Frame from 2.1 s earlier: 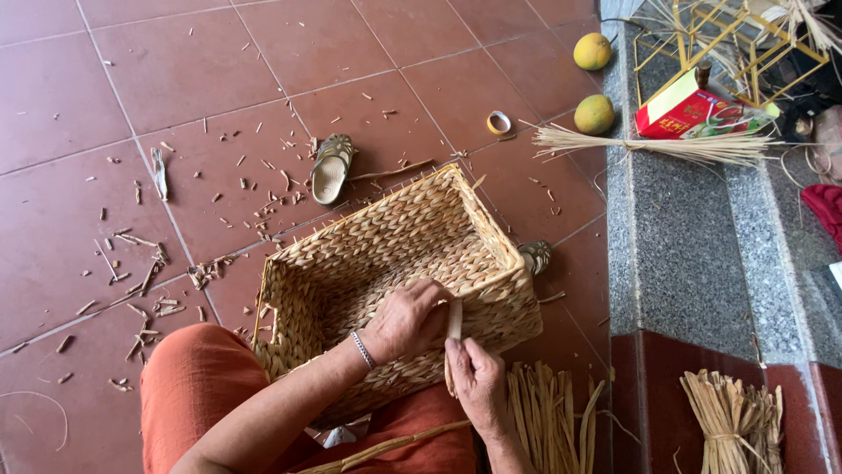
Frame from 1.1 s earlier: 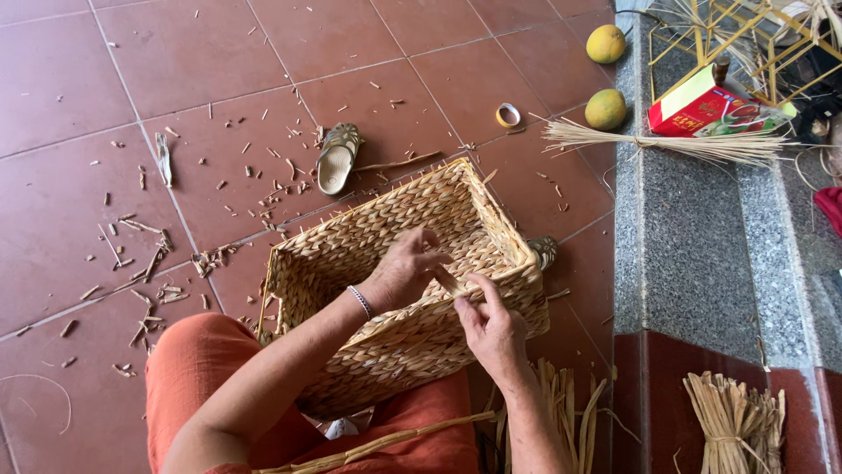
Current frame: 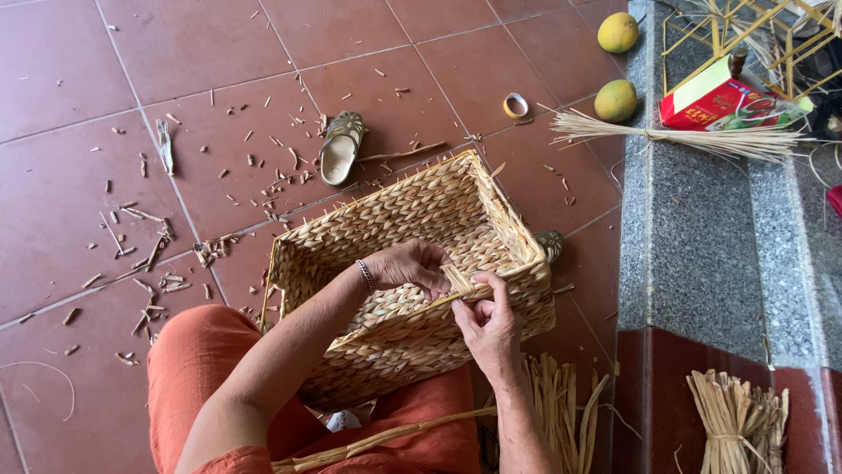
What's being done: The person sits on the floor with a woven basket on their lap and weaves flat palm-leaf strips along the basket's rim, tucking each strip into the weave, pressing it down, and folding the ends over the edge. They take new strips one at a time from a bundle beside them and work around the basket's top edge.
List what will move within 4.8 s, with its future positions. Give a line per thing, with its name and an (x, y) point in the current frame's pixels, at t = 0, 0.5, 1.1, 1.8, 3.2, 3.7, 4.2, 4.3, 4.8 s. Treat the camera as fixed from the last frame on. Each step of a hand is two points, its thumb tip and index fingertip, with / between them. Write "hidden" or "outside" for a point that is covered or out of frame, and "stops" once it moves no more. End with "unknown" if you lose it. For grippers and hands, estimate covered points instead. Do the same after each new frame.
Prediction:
short palm-leaf strip: (455, 278) (457, 278) (458, 283) (456, 310) (456, 282) (446, 280) (448, 286) (448, 286) (452, 292)
left hand: (447, 286)/(453, 280) (452, 289)/(462, 276) (449, 285)/(458, 273) (451, 306)/(460, 284) (449, 275)/(452, 272) (434, 289)/(448, 280) (434, 287)/(439, 274) (438, 293)/(447, 281) (441, 295)/(446, 285)
right hand: (456, 303)/(476, 275) (457, 304)/(476, 272) (457, 303)/(463, 310) (460, 329)/(466, 323) (461, 296)/(466, 276) (452, 305)/(463, 275) (450, 308)/(465, 279) (448, 307)/(463, 280) (449, 308)/(472, 274)

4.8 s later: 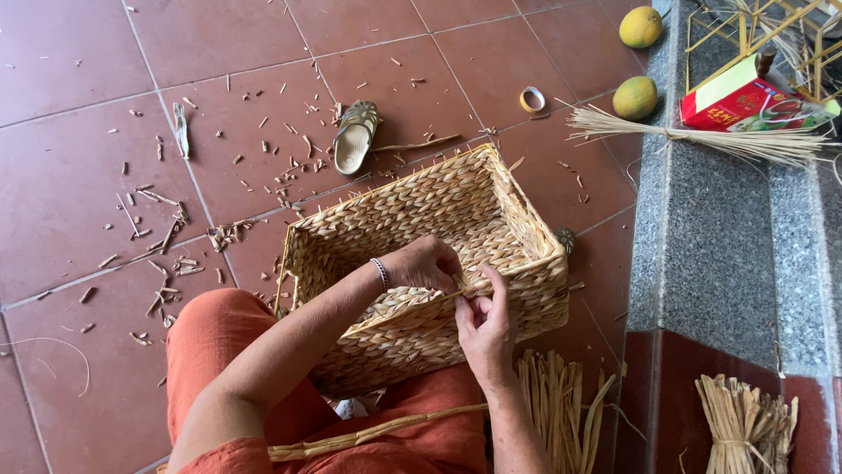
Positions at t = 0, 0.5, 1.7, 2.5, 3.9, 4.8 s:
short palm-leaf strip: (463, 286) (460, 288) (454, 307) (460, 290) (455, 295) (456, 306)
left hand: (452, 288)/(457, 279) (452, 291)/(455, 283) (449, 310)/(455, 289) (452, 285)/(456, 277) (445, 298)/(454, 290) (453, 302)/(444, 296)
right hand: (461, 302)/(486, 269) (453, 302)/(468, 298) (448, 323)/(448, 324) (453, 302)/(466, 277) (454, 307)/(479, 278) (446, 314)/(453, 316)

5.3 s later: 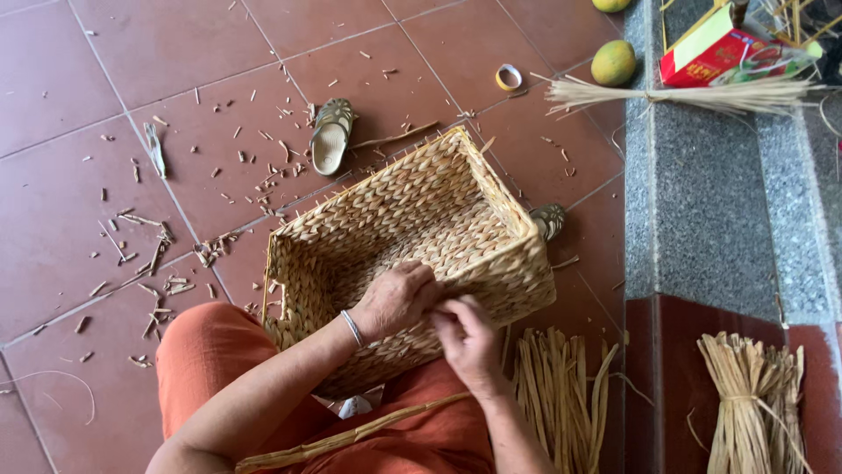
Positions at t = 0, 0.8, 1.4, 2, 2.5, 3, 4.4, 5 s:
long palm-leaf strip: (351, 435) (351, 435) (389, 378) (459, 348) (447, 345) (450, 367) (460, 244) (454, 250)
left hand: (437, 286)/(427, 287) (435, 265)/(427, 270) (436, 248)/(434, 244) (435, 357)/(439, 344) (433, 350)/(432, 338) (403, 386)/(400, 397) (441, 243)/(441, 243) (448, 252)/(448, 256)
right hand: (441, 312)/(442, 308) (488, 343)/(495, 320) (508, 354)/(508, 351) (549, 307)/(549, 302) (455, 330)/(451, 325) (539, 283)/(536, 285) (464, 259)/(463, 262) (458, 259)/(464, 265)

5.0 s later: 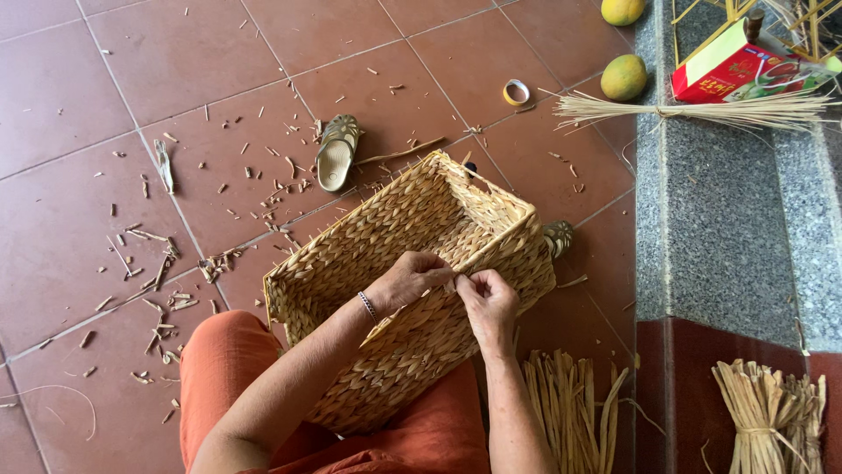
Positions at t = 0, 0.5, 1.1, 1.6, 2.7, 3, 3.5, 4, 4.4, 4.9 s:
long palm-leaf strip: (454, 278) (450, 274) (443, 274) (478, 293) (471, 300) (471, 300) (482, 302) (467, 321) (430, 366) (398, 314)
left hand: (451, 273)/(451, 276) (450, 267)/(454, 266) (425, 256)/(428, 261) (427, 255)/(448, 242) (441, 274)/(450, 262) (437, 277)/(452, 258) (452, 284)/(459, 274) (449, 282)/(441, 280) (441, 290)/(447, 274) (421, 254)/(427, 257)
right hand: (461, 279)/(467, 286) (460, 271)/(466, 280) (464, 280)/(467, 284) (491, 301)/(496, 301) (482, 312)/(486, 322) (482, 314)/(485, 322) (494, 311)/(499, 317) (471, 332)/(476, 349) (431, 338)/(429, 348) (448, 277)/(446, 276)

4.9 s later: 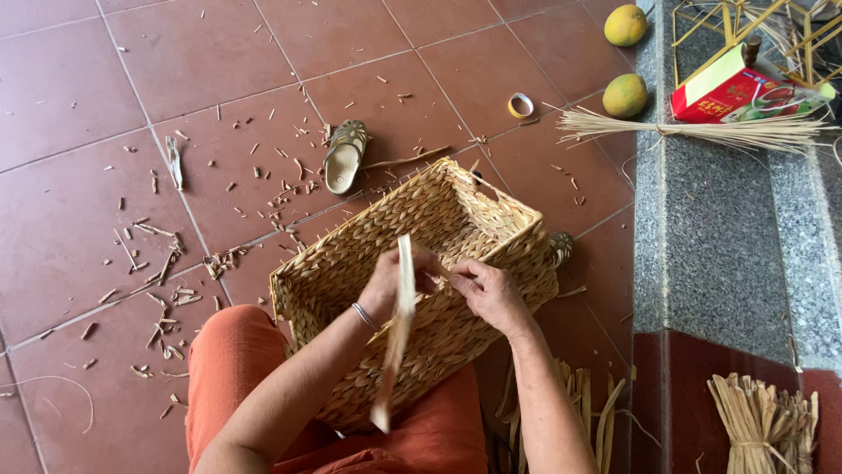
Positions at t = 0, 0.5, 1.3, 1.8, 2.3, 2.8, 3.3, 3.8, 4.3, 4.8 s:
long palm-leaf strip: (401, 316) (349, 211) (330, 222) (376, 209) (371, 204) (388, 196) (394, 194) (394, 199) (425, 199) (460, 336)
left hand: (426, 258)/(431, 261) (332, 196)/(331, 189) (258, 196)/(267, 212) (435, 267)/(437, 267) (435, 275)/(442, 268) (446, 282)/(450, 273) (441, 282)/(447, 275) (448, 283)/(449, 282) (448, 287)/(450, 282) (451, 285)/(455, 275)
right hand: (452, 281)/(450, 280) (448, 287)/(448, 268) (454, 292)/(459, 262) (455, 289)/(462, 277) (452, 290)/(468, 289) (452, 292)/(460, 289) (450, 298)/(456, 287) (446, 295)/(451, 289) (450, 303)/(456, 307) (496, 424)/(491, 424)

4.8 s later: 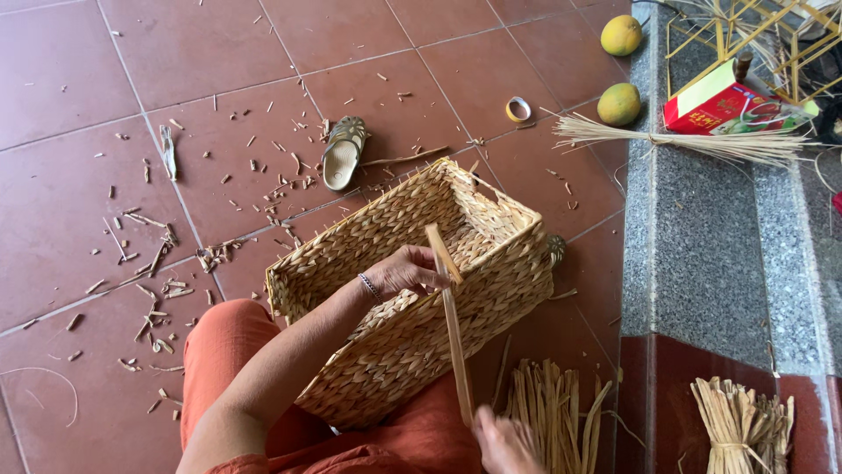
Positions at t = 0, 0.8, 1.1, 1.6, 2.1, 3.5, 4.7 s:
long palm-leaf strip: (454, 336) (466, 370) (461, 357) (460, 361) (458, 366) (325, 179) (392, 218)
left hand: (447, 284)/(451, 275) (450, 283)/(449, 276) (444, 281)/(447, 267) (431, 303)/(439, 283) (435, 316)/(448, 270) (365, 189)/(365, 188) (426, 267)/(427, 266)
right hand: (485, 423)/(481, 423) (483, 385)/(484, 369) (454, 329)/(459, 333) (455, 350)/(459, 360) (457, 361)/(463, 379) (446, 295)/(443, 270) (448, 295)/(445, 271)

